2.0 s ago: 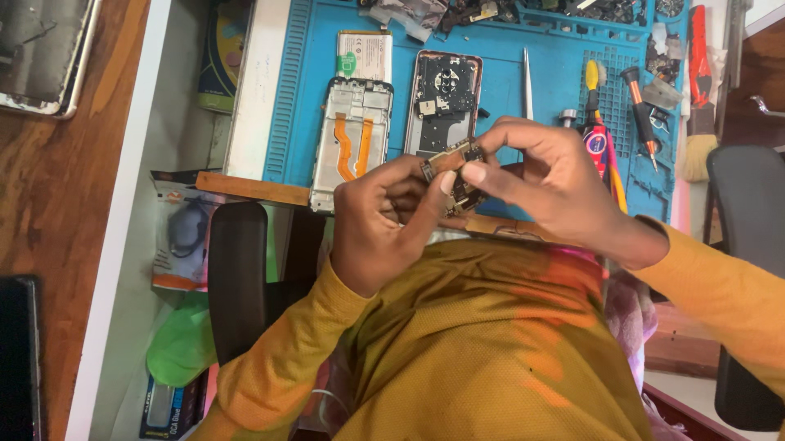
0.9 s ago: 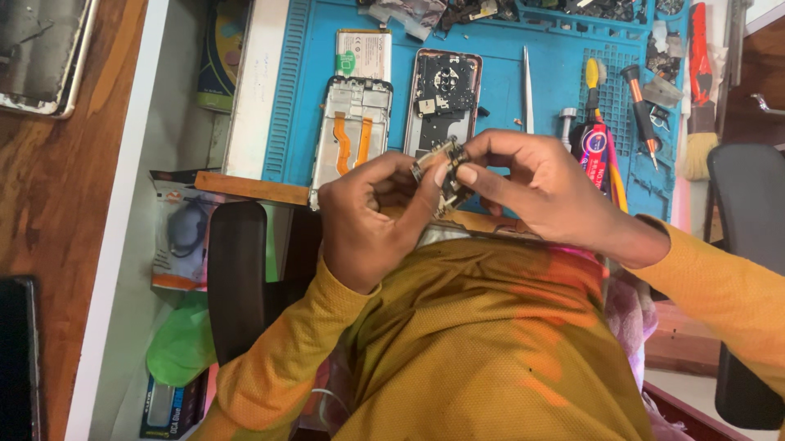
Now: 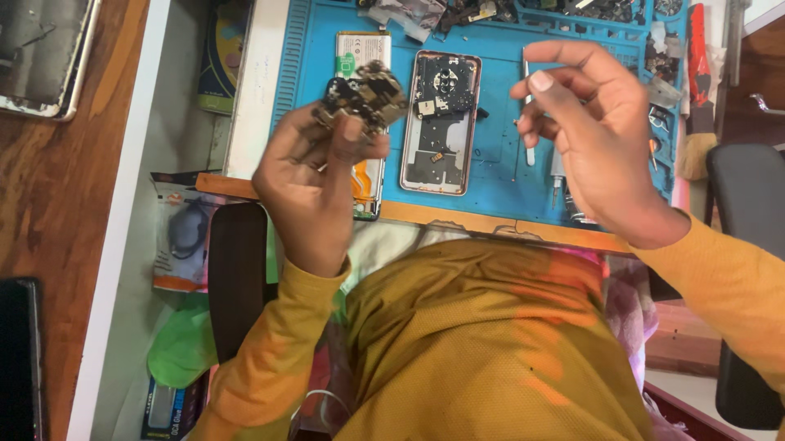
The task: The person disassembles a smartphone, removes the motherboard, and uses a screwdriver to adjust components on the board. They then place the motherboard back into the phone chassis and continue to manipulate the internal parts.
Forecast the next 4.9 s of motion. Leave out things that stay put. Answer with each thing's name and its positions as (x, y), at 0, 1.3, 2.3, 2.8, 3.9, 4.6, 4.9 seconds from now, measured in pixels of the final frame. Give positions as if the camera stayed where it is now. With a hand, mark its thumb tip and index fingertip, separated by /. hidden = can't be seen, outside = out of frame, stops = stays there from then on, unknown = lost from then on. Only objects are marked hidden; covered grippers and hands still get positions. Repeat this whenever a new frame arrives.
phone motherboard: (364, 100) (423, 141) (439, 158) (445, 160) (439, 168) stops
left hand: (354, 119)/(348, 108) (413, 157)/(409, 145) (439, 176)/(428, 152) (443, 182)/(435, 155) (444, 180)/(435, 155) (444, 177)/(437, 148) (447, 178)/(444, 152)
right hand: (539, 83)/(528, 58) (473, 147)/(476, 124) (466, 169)/(469, 151) (469, 169)/(474, 122) (464, 183)/(450, 142) (465, 178)/(450, 143) (467, 177)/(454, 148)

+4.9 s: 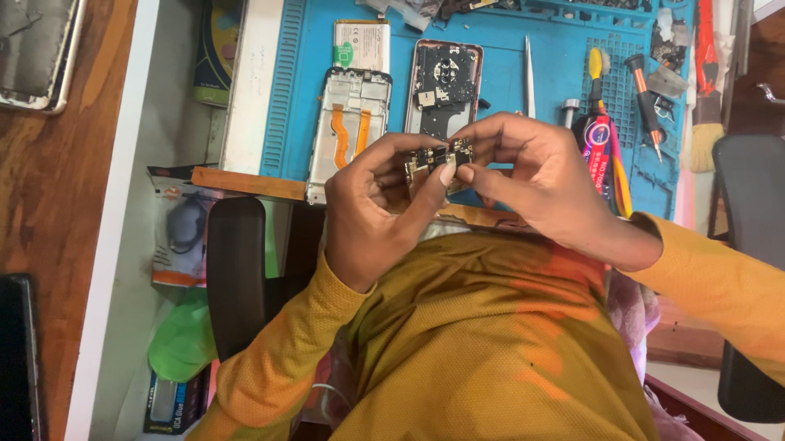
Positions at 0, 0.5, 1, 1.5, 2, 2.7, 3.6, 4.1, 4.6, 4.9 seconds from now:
left hand: (445, 174)/(441, 147) (448, 179)/(442, 141) (444, 177)/(446, 132) (438, 172)/(436, 123) (434, 168)/(438, 132) (433, 170)/(439, 164) (444, 179)/(449, 178) (440, 176)/(446, 173) (442, 180)/(441, 180) (439, 174)/(446, 170)
right hand: (465, 173)/(453, 142) (467, 173)/(458, 147) (472, 171)/(463, 152) (472, 170)/(461, 151) (471, 171)/(462, 147) (470, 174)/(460, 151) stops

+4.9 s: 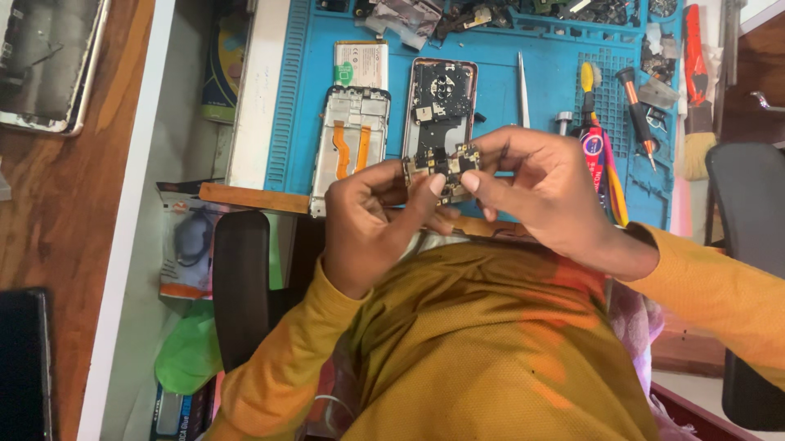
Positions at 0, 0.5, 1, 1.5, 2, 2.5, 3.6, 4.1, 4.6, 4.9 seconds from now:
phone motherboard: (442, 174) (441, 175) (444, 176) (441, 174) (443, 190) (443, 240) (444, 250) stops
left hand: (438, 185)/(445, 181) (439, 189)/(444, 177) (441, 195)/(442, 178) (442, 191)/(441, 171) (443, 199)/(441, 172) (429, 219)/(438, 203) (445, 242)/(448, 213) (444, 239)/(446, 213) stops
right hand: (469, 180)/(464, 163) (469, 182)/(463, 159) (475, 186)/(472, 158) (472, 186)/(467, 156) (482, 204)/(485, 177) (489, 259)/(480, 239) (497, 266)/(485, 246) (501, 266)/(487, 245) stops

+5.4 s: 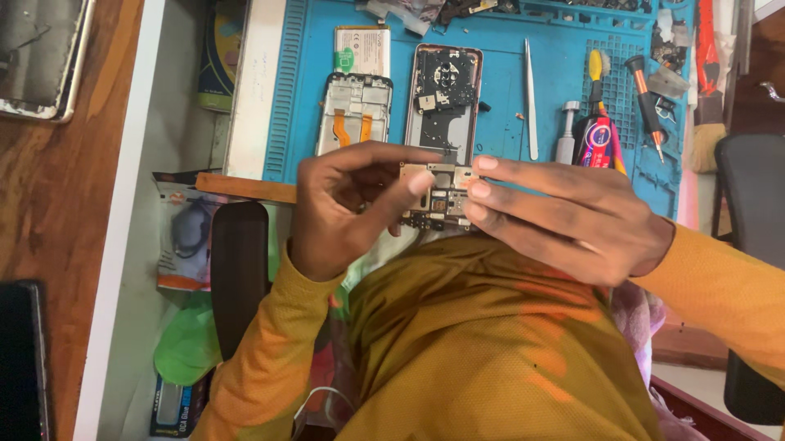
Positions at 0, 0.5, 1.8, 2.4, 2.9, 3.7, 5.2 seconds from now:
phone motherboard: (440, 197) (435, 194) (434, 194) (470, 106) (492, 100) (477, 96) (449, 150)
phone chassis with orange flex cables: (352, 132) (352, 132) (352, 132) (357, 143) (383, 158) (441, 178) (432, 178)
left hand: (422, 181)/(430, 161) (425, 180)/(428, 159) (415, 170)/(429, 158) (341, 124)/(314, 82) (344, 140)/(366, 107) (431, 196)/(422, 132) (431, 196)/(429, 128)
right hand: (500, 219)/(475, 208) (490, 211)/(464, 204) (486, 214)/(462, 202) (510, 122)/(516, 97) (540, 97)/(533, 81) (517, 111)/(538, 67) (488, 159)/(492, 141)

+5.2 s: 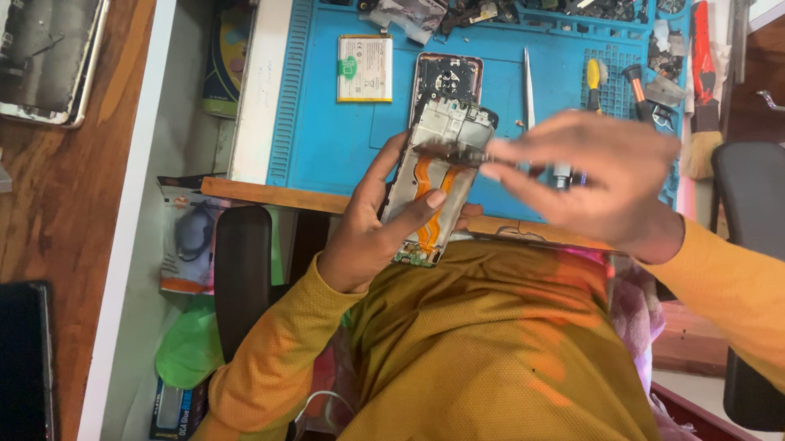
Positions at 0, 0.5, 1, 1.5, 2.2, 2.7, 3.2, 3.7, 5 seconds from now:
phone motherboard: (454, 154) (453, 185) (451, 184) (449, 183) (457, 137) (455, 134) (451, 137) (451, 133) (441, 125)
phone chassis with orange flex cables: (438, 181) (453, 170) (448, 170) (445, 172) (435, 183) (433, 183) (433, 186) (434, 186) (425, 178)
left hand: (436, 199)/(434, 134) (431, 213)/(416, 133) (437, 206)/(426, 135) (437, 206)/(432, 137) (437, 198)/(441, 133) (438, 198)/(443, 130) (439, 206)/(442, 134) (440, 208)/(439, 131) (434, 198)/(434, 128)
right hand: (491, 163)/(495, 145) (498, 223)/(480, 219) (489, 210)/(501, 201) (501, 202)/(507, 184) (504, 143)/(502, 121) (503, 135)/(497, 115) (495, 134)/(498, 115) (496, 126)/(489, 106) (481, 150)/(493, 109)

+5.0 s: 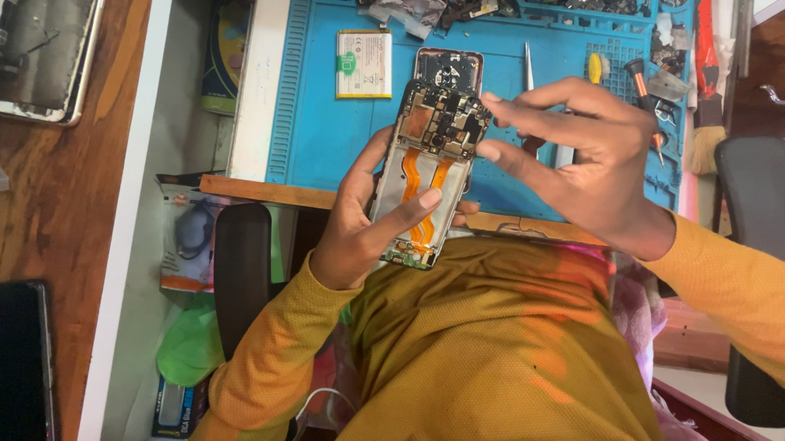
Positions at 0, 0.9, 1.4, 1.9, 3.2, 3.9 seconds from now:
phone motherboard: (442, 121) (444, 123) (450, 128) (439, 165) (438, 163) (449, 164)
phone chassis with orange flex cables: (426, 175) (427, 176) (431, 179) (428, 209) (429, 210) (443, 210)
left hand: (434, 195)/(434, 124) (435, 196)/(433, 122) (442, 202)/(439, 130) (408, 161)/(428, 153) (405, 157)/(426, 154) (428, 189)/(427, 134)
right hand: (482, 147)/(494, 105) (493, 128)/(492, 100) (488, 133)/(487, 93) (478, 163)/(466, 134) (471, 167)/(454, 161) (461, 182)/(456, 144)

